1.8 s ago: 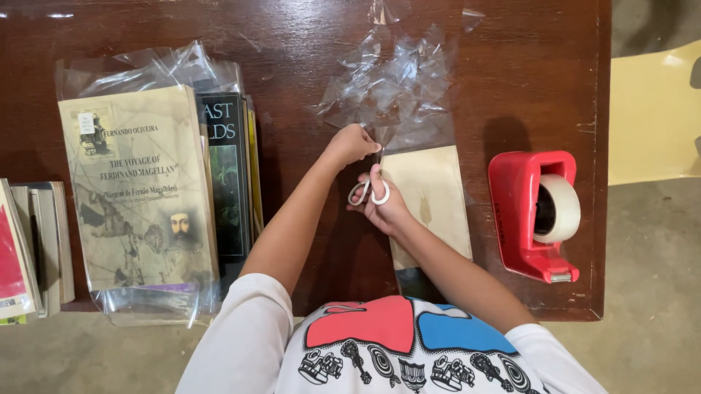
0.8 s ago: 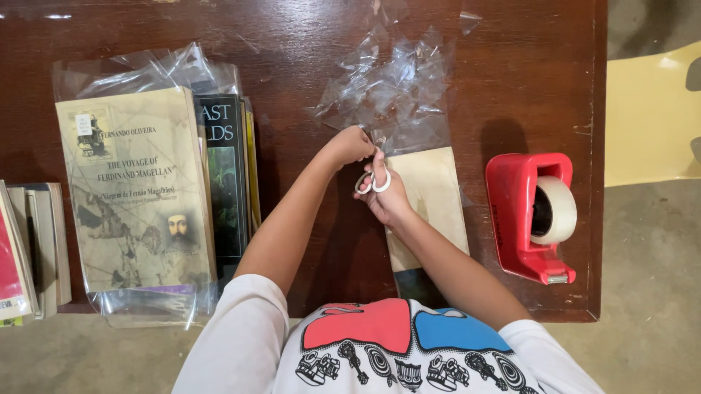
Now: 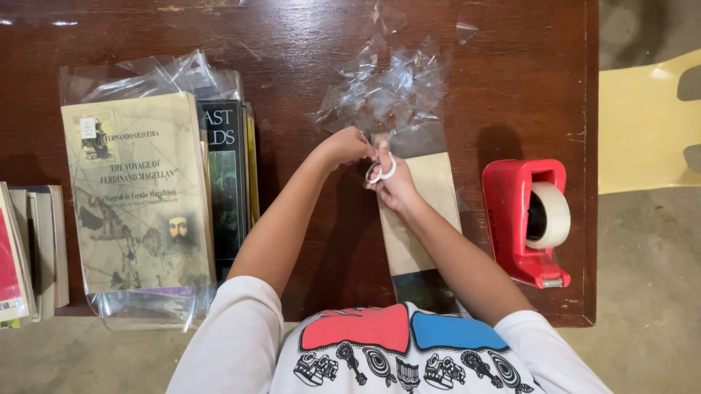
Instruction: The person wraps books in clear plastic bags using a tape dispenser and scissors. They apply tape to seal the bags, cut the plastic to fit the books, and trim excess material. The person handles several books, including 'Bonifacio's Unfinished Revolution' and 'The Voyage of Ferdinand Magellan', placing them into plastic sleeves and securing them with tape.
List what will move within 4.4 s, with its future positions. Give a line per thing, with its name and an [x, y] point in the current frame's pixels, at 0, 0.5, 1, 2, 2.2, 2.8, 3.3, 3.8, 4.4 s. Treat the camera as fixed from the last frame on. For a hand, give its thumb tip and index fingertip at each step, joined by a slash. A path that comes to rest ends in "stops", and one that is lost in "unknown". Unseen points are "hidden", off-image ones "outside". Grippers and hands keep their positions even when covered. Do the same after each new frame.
white-handled scissors: [380, 165] [461, 221] [452, 212] [451, 316] [449, 312] [450, 310] [438, 306] [427, 301] [422, 296]
small paperback in clear plastic cover: [421, 213] [434, 220] [434, 220] [443, 223] [441, 223] [435, 217] [431, 212] [431, 207] [435, 204]
left hand: [373, 156]/[368, 158] [360, 136]/[362, 107] [388, 246]/[385, 238] [418, 286]/[417, 281] [418, 290]/[417, 283] [418, 292]/[419, 287] [415, 293]/[417, 287] [414, 296]/[416, 290] [405, 278]/[399, 278]
right hand: [386, 139]/[374, 159] [438, 223]/[449, 206] [433, 205]/[443, 195] [438, 326]/[443, 326] [434, 320]/[441, 323] [436, 320]/[445, 323] [425, 313]/[437, 320] [411, 307]/[421, 313] [406, 297]/[415, 305]

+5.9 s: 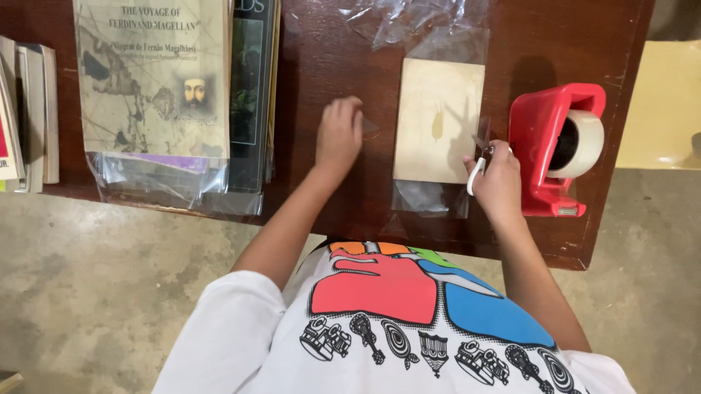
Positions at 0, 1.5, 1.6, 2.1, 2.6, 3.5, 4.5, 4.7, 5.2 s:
white-handled scissors: [480, 162] [451, 166] [432, 164] [397, 134] [394, 132] [394, 125] [449, 112] [481, 159] [500, 137]
small paperback in clear plastic cover: [438, 121] [433, 165] [434, 168] [436, 172] [438, 171] [435, 169] [433, 171] [433, 171] [435, 163]
triangular clear plastic scrap: [366, 126] hidden [363, 141] stops
left hand: [359, 113]/[361, 106] [391, 109]/[388, 109] [388, 110]/[388, 110] [394, 114]/[388, 119] [394, 114]/[389, 118] [387, 117]/[383, 121] [365, 88]/[355, 81] [367, 68]/[375, 45] [384, 204]/[424, 154]
right hand: [465, 160]/[491, 147] [438, 164]/[427, 170] [422, 156]/[407, 169] [395, 127]/[377, 148] [395, 123]/[377, 142] [393, 114]/[380, 135] [439, 101]/[427, 121] [461, 162]/[483, 150] [460, 151]/[471, 137]

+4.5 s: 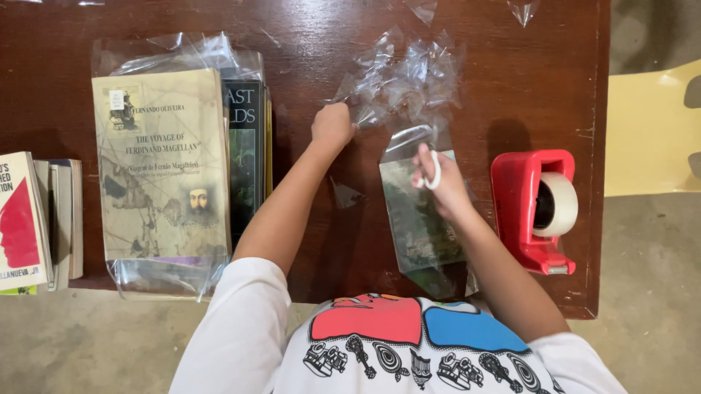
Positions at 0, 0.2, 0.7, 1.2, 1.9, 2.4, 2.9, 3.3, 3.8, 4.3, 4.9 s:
white-handled scissors: [428, 166] [466, 207] [483, 189] [483, 166] [441, 175] [396, 198] [380, 197] stops
small paperback in clear plastic cover: [424, 211] [424, 211] [426, 203] [402, 119] [407, 203] [351, 198] [391, 199] [457, 206] [491, 204] [520, 205] [513, 203]
red tape dispenser: [533, 210] [533, 210] [533, 210] [533, 210] [533, 210] [533, 210] [533, 210] [533, 210] [508, 195] [533, 179] [533, 179]
left hand: [354, 127]/[344, 121] [353, 111]/[358, 90] [378, 243]/[413, 195] [398, 135]/[390, 132] [410, 192]/[396, 162] [335, 193]/[321, 151] [388, 188]/[381, 154] [467, 201]/[452, 167] [500, 196]/[470, 162] [521, 182]/[495, 154] [502, 192]/[474, 158]
right hand: [424, 144]/[415, 161] [452, 199]/[474, 186] [449, 190]/[460, 175] [453, 152]/[474, 141] [441, 177]/[445, 162] [392, 189]/[396, 182] [433, 175]/[425, 167] [604, 199]/[570, 176] [524, 195]/[528, 169] [498, 214]/[526, 179] [513, 212]/[531, 188]

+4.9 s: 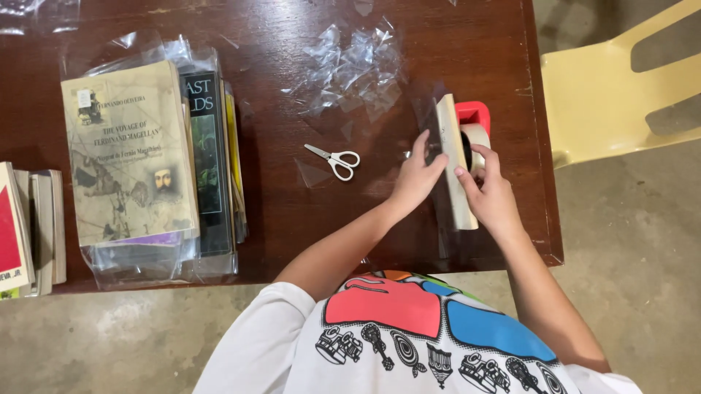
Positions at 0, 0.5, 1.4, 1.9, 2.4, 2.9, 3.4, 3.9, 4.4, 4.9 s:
white-handled scissors: [334, 160] [334, 160] [334, 102] [353, 124] [386, 142] [379, 146] [369, 146] [367, 154] [382, 172] [381, 195]
small paperback in clear plastic cover: [456, 162] [418, 187] [409, 194] [409, 194] [413, 202] [413, 202] [414, 200] [414, 197] [402, 186] [411, 179]
left hand: [448, 157]/[425, 133] [321, 170]/[333, 139] [333, 126]/[333, 118] [351, 125]/[358, 126] [358, 162]/[371, 147] [365, 156]/[366, 154] [364, 156]/[365, 152] [358, 137]/[359, 132] [333, 142]/[339, 117] [351, 197]/[352, 173]
right hand: [459, 172]/[473, 151] [466, 192]/[465, 179] [353, 121]/[344, 108] [376, 137]/[369, 121] [394, 167]/[407, 160] [388, 170]/[399, 164] [382, 169]/[388, 164] [378, 171]/[385, 162] [389, 188]/[412, 183] [386, 200]/[406, 200]

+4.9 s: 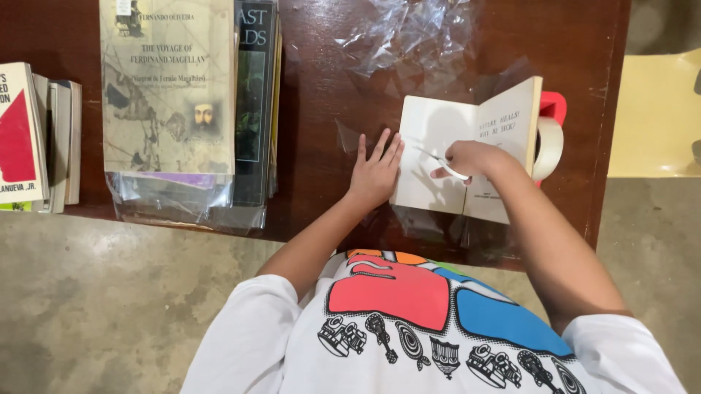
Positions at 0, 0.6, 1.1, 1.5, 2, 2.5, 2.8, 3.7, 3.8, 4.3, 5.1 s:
white-handled scissors: [444, 165] [440, 211] [431, 211] [428, 213] [424, 212] [421, 212] [422, 212] [403, 206] [403, 206] [433, 178] [356, 162]
small paperback in clear plastic cover: [467, 154] [468, 154] [470, 151] [470, 150] [468, 152] [467, 154] [467, 153] [464, 155] [466, 161] [466, 161] [478, 167]
left hand: [396, 167]/[402, 142] [404, 212]/[397, 205] [403, 212]/[397, 216] [397, 212]/[397, 215] [400, 215]/[402, 212] [399, 216]/[402, 214] [397, 214]/[397, 213] [387, 201]/[383, 203] [376, 181]/[374, 179] [431, 168]/[413, 148] [371, 152]/[356, 129]
right hand: [437, 174]/[456, 176] [442, 223]/[464, 222] [434, 225]/[454, 224] [430, 225]/[448, 223] [427, 225]/[445, 223] [424, 224]/[439, 221] [427, 222]/[441, 218] [413, 190]/[422, 194] [419, 186]/[425, 192] [425, 182]/[441, 174] [488, 186]/[494, 177]

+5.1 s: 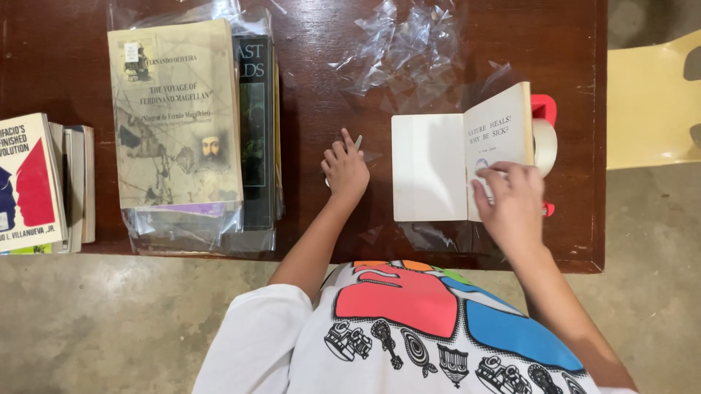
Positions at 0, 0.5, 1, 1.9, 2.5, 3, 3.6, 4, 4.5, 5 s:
small paperback in clear plastic cover: [463, 163] [443, 150] [418, 150] [419, 150] [417, 153] [427, 148] [444, 181] [447, 181] stops
left hand: [360, 154]/[344, 133] [507, 152]/[474, 118] [452, 162]/[433, 124] [457, 164]/[437, 123] [459, 166]/[439, 126] [493, 163]/[461, 130] [390, 180]/[392, 156] [385, 167]/[387, 144] [388, 158]/[387, 138] [389, 159]/[393, 138]
right hand: [473, 181]/[478, 172] [479, 203]/[477, 198] [492, 178]/[491, 171] [486, 204]/[486, 202] [491, 221]/[489, 219] [541, 147]/[556, 113] [421, 121]/[396, 85] [408, 134]/[386, 102] [410, 146]/[399, 130] [407, 157]/[402, 141]

